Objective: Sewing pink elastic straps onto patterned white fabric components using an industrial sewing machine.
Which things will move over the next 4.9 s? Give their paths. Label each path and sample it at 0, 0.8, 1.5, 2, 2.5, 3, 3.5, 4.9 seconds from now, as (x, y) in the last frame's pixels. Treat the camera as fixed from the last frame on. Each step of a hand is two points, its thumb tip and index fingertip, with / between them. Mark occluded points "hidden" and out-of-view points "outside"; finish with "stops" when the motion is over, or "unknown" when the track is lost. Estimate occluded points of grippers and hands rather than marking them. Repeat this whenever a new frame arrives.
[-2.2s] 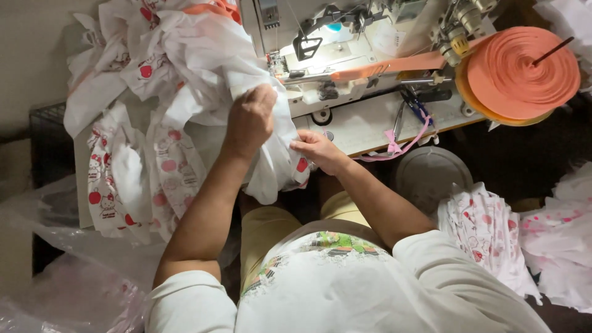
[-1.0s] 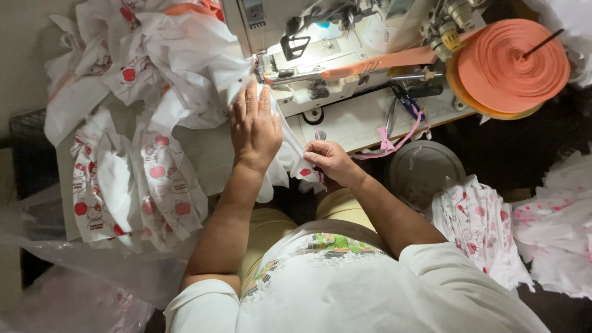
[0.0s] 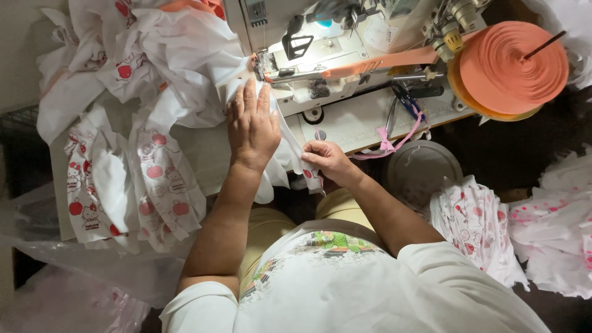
white apple-print garment with orange trim: (273, 134) (262, 115) (253, 101) (260, 109) (286, 146) (263, 134) (248, 97) (259, 148)
left hand: (274, 111)/(265, 85) (261, 144)/(263, 127) (220, 81)/(213, 67) (273, 167)/(277, 158) (263, 178)/(272, 176) (235, 145)/(237, 136) (230, 62)/(230, 45) (252, 168)/(254, 163)
right hand: (300, 157)/(299, 160) (295, 147)/(294, 151) (290, 136)/(291, 144) (282, 132)/(280, 129) (349, 100)/(343, 98) (289, 132)/(289, 141) (284, 122)/(284, 129) (297, 131)/(282, 129)

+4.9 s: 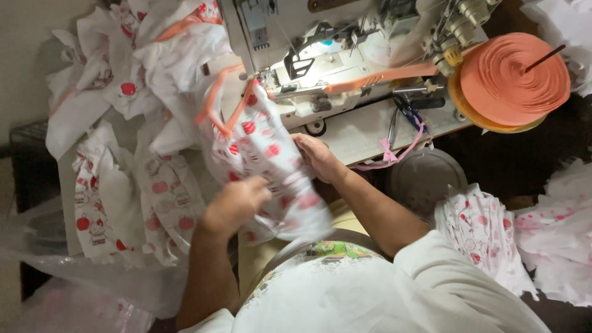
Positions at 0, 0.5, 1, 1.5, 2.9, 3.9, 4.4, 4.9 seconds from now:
white apple-print garment with orange trim: (259, 157) (298, 148) (208, 152) (248, 137) (271, 133) (258, 146) (270, 154) (273, 146)
left hand: (252, 177)/(254, 173) (266, 208)/(269, 200) (217, 201)/(221, 196) (261, 113)/(269, 99) (249, 111)/(246, 90) (231, 162)/(223, 160) (252, 170)/(249, 156) (249, 171)/(247, 153)
right hand: (296, 141)/(282, 138) (352, 144)/(354, 143) (251, 173)/(248, 163) (272, 158)/(270, 152) (295, 152)/(291, 152) (285, 142)/(289, 134) (403, 132)/(407, 124) outside

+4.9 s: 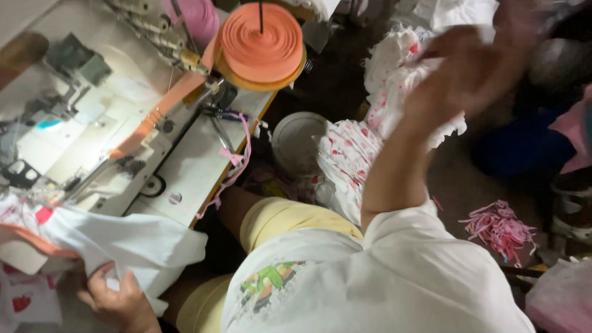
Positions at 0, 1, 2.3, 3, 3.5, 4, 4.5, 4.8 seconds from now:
white apple-print garment with orange trim: (116, 242) (99, 252) outside outside stops
left hand: (128, 277)/(109, 265) (115, 284)/(114, 276) (41, 271)/(52, 269) outside outside outside outside/(99, 328) outside
right hand: (485, 76)/(492, 21) (131, 223)/(100, 211) (170, 218)/(159, 210) (174, 239)/(161, 240) (139, 313)/(126, 316) outside (112, 287)/(97, 291) (114, 290)/(104, 295)

